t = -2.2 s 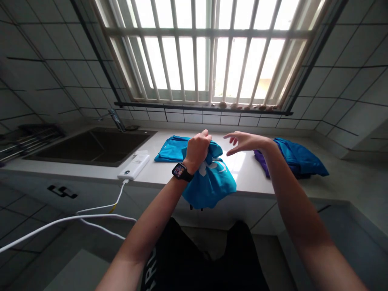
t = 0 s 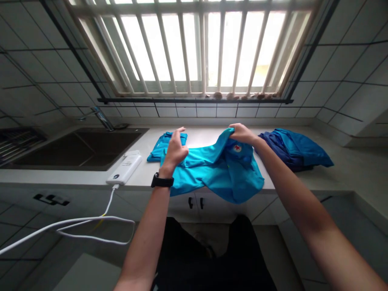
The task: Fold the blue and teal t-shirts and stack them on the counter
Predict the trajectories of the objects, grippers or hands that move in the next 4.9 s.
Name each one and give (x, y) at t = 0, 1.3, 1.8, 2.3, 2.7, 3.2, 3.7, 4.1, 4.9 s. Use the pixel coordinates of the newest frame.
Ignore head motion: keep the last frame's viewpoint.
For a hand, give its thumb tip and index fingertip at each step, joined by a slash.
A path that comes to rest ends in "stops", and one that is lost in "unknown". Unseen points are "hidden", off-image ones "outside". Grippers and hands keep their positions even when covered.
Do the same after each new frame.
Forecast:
teal t-shirt with white print: (217, 168) (213, 169) (212, 156) (214, 161) (213, 160) (209, 162) (208, 157) (207, 158) (212, 169)
left hand: (190, 145)/(189, 133) (174, 145)/(180, 141) (163, 128)/(152, 114) (197, 143)/(199, 145) (179, 131)/(178, 135) (201, 148)/(201, 139) (186, 145)/(184, 135) (175, 147)/(175, 146) (196, 151)/(196, 149)
right hand: (227, 136)/(228, 136) (253, 156)/(242, 148) (254, 120)/(250, 127) (242, 142)/(238, 126) (244, 152)/(243, 152) (228, 142)/(227, 135) (224, 149)/(223, 142) (218, 174)/(217, 178) (222, 146)/(221, 141)

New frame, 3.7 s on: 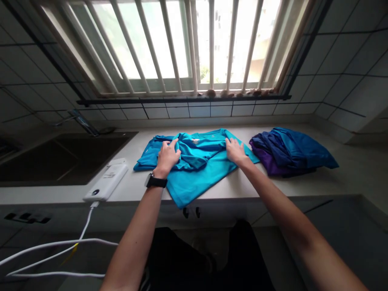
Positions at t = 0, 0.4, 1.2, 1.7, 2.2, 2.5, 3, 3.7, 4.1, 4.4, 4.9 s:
teal t-shirt with white print: (203, 162) (202, 163) (208, 174) (210, 176) (211, 177) (210, 182) (210, 180) stops
left hand: (179, 149)/(176, 139) (166, 152)/(166, 151) (190, 155)/(190, 152) (193, 155)/(193, 148) (193, 154)/(194, 150) (192, 157)/(193, 152) (194, 155)/(191, 150) (199, 158)/(200, 151) stops
right hand: (220, 152)/(219, 144) (214, 182)/(213, 186) (218, 149)/(217, 142) (239, 142)/(235, 137) (214, 152)/(214, 146) (210, 164)/(209, 156) (241, 156)/(243, 153) (213, 156)/(214, 150) (266, 166)/(259, 163) (262, 163)/(256, 160) (274, 149)/(269, 141)

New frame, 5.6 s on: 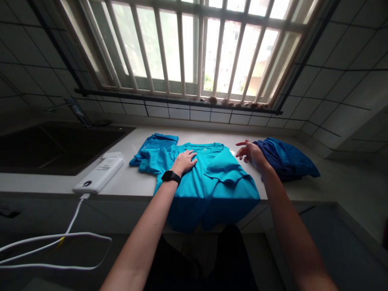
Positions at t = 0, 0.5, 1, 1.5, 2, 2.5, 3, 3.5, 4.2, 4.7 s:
left hand: (195, 159)/(196, 154) (195, 160)/(197, 154) (195, 160)/(196, 155) (169, 152)/(167, 150) unknown
right hand: (241, 141)/(235, 147) (223, 159)/(220, 154) (211, 158)/(210, 154) (218, 153)/(215, 158) (217, 153)/(214, 157) (216, 153)/(213, 157) (216, 153)/(213, 159) (216, 154)/(211, 158) (224, 148)/(221, 151) (227, 152)/(226, 147)

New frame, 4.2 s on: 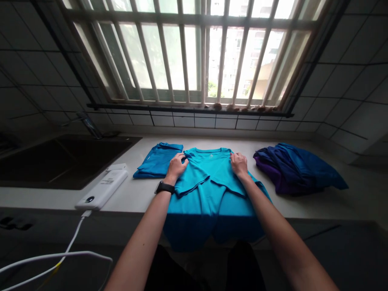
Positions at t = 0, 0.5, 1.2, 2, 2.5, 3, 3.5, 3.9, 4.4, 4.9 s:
teal t-shirt with white print: (213, 193) (213, 192) (213, 194) (216, 209) (222, 192) (223, 185) (224, 194) (222, 186) (218, 185) (226, 188)
left hand: (186, 159)/(188, 157) (189, 159)/(189, 159) (187, 162)/(189, 161) (177, 208)/(192, 203) (193, 170)/(200, 169) (181, 151)/(191, 146) (191, 194)/(197, 184) (194, 174)/(197, 167) (203, 195)/(199, 182) (200, 178)/(202, 171)
right hand: (231, 155)/(229, 158) (235, 159)/(234, 154) (230, 158)/(229, 160) (253, 204)/(248, 201) (244, 167)/(241, 166) (251, 151)/(255, 153) (263, 191)/(255, 185) (243, 172)/(244, 164) (243, 184)/(241, 173) (245, 204)/(245, 198)

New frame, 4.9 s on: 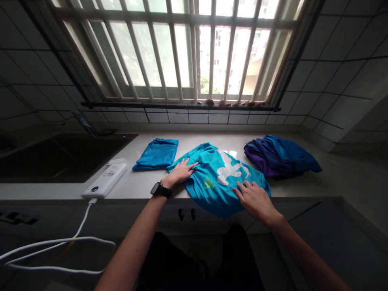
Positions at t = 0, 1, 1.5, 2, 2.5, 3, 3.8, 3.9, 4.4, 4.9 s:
teal t-shirt with white print: (218, 177) (210, 176) (210, 177) (210, 177) (210, 177) (210, 177) (211, 175) (211, 175) (210, 174) (209, 184)
left hand: (194, 169)/(196, 163) (197, 166)/(193, 158) (196, 166)/(194, 159) (196, 166)/(194, 159) (195, 166)/(193, 159) (196, 165)/(194, 159) (195, 164)/(194, 159) (192, 168)/(193, 162) (180, 203)/(190, 188) (168, 203)/(174, 197)
right hand: (234, 189)/(234, 185) (219, 162)/(216, 156) (222, 163)/(218, 158) (222, 163)/(218, 158) (222, 164)/(218, 158) (222, 163)/(218, 158) (222, 162)/(218, 157) (225, 161)/(220, 157) (247, 207)/(234, 189) (258, 204)/(247, 194)

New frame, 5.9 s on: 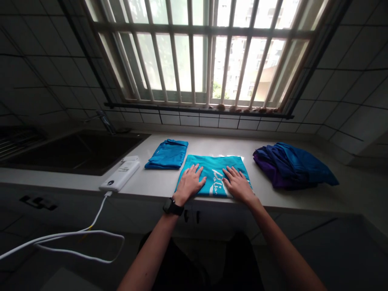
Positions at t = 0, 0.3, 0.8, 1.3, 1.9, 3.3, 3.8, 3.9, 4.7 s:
teal t-shirt with white print: (213, 175) (214, 176) (224, 180) (220, 186) (221, 186) (220, 189) (219, 183) (219, 183) (219, 179)
left hand: (204, 178)/(203, 168) (208, 187)/(201, 177) (205, 176)/(207, 168) (198, 176)/(198, 170) (202, 179)/(203, 168) (200, 172)/(197, 162) (202, 215)/(211, 192) (196, 210)/(209, 198) (211, 181)/(211, 173)
right hand: (223, 178)/(221, 170) (224, 178)/(223, 170) (221, 188)/(227, 182) (234, 189)/(231, 178) (233, 190)/(234, 178) unknown

